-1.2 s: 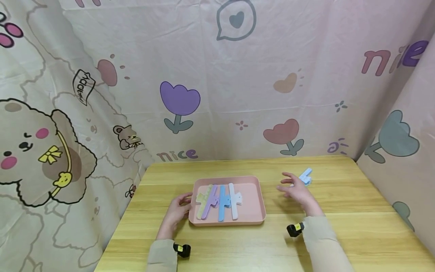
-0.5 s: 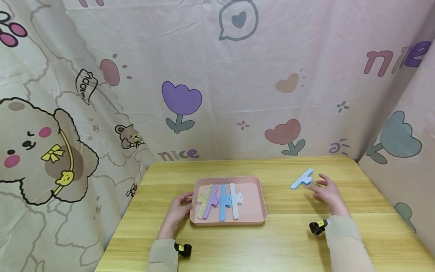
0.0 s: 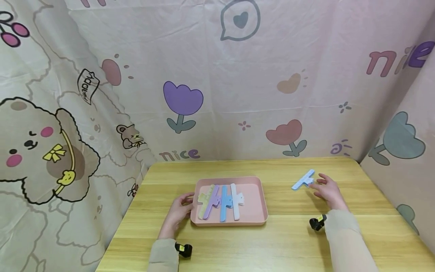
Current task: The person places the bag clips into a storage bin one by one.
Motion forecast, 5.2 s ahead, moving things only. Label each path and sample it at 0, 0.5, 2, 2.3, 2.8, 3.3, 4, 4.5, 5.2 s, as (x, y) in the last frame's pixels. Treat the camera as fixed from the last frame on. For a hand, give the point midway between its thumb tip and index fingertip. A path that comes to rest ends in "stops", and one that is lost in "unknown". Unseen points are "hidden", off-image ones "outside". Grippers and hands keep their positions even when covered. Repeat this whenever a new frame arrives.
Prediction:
light blue bag clip: (304, 179) (304, 180) (303, 181) (303, 182) (297, 180) (289, 175) (272, 176) (262, 179) (252, 191)
right hand: (314, 181) (311, 182) (307, 185) (306, 185) (301, 182) (291, 177) (274, 175) (264, 179) (252, 188)

